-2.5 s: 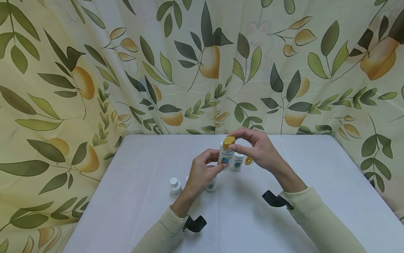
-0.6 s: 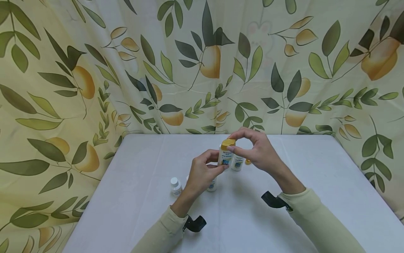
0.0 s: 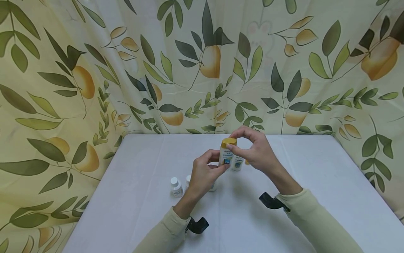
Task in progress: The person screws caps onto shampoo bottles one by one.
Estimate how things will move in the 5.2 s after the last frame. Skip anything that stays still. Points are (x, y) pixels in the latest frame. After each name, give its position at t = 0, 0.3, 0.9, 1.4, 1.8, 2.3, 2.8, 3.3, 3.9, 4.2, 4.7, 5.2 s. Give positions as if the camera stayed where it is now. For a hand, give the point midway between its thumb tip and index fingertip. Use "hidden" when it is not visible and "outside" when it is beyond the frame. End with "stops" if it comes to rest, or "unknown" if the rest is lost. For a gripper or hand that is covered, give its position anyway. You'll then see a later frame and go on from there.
white shampoo bottle: (226, 157) (225, 157) (225, 155) (225, 156) (226, 157) (226, 157) (226, 159) (228, 163) (226, 166) (227, 166) (227, 171) (227, 176)
gold bottle cap: (229, 143) (229, 142) (229, 141) (228, 141) (228, 143) (228, 142) (228, 147) (230, 151) (228, 154) (229, 155) (229, 161) (229, 166)
left hand: (234, 159) (233, 159) (233, 158) (233, 158) (234, 160) (234, 160) (235, 156) (237, 154) (235, 158) (234, 159) (235, 165) (236, 170)
right hand: (236, 143) (236, 142) (234, 141) (234, 142) (234, 143) (233, 143) (232, 147) (234, 151) (234, 156) (234, 156) (234, 162) (235, 167)

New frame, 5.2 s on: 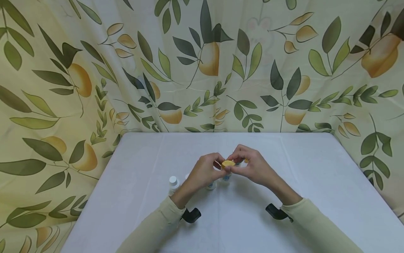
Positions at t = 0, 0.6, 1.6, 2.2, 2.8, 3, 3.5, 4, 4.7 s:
left hand: (235, 169) (235, 173) (239, 171) (242, 160) (243, 156) (244, 154) (246, 153) (247, 158) (241, 148)
right hand: (234, 165) (233, 171) (240, 165) (251, 153) (257, 152) (255, 155) (254, 156) stops

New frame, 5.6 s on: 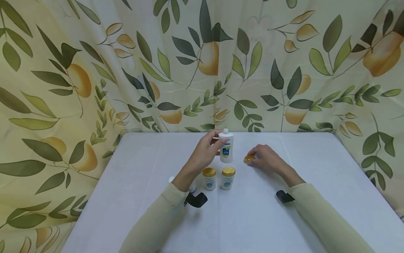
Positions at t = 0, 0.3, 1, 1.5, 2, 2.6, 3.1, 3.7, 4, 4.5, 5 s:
white shampoo bottle: (227, 147) (222, 145) (220, 145) (218, 145) (216, 144) (218, 147) (221, 151) (225, 153) stops
gold bottle cap: (249, 159) (249, 159) (248, 150) (248, 148) (248, 146) (248, 142) (245, 139) (240, 134) (235, 133) (231, 135) (231, 135)
left hand: (234, 136) (230, 135) (228, 138) (225, 140) (223, 144) (225, 149) (228, 153) (232, 155) stops
right hand: (255, 159) (255, 159) (252, 152) (251, 149) (254, 148) (252, 142) (251, 139) (247, 134) (244, 134) (240, 136) (238, 136)

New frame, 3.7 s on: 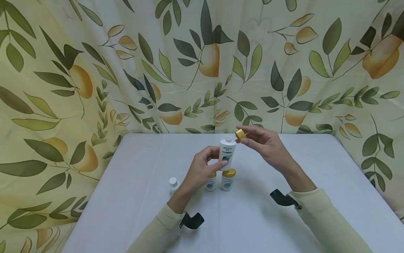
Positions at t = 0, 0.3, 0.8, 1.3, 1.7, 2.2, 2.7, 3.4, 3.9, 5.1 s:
gold bottle cap: (241, 135) (236, 134) (232, 136) stops
right hand: (247, 135) (244, 135) (240, 137) stops

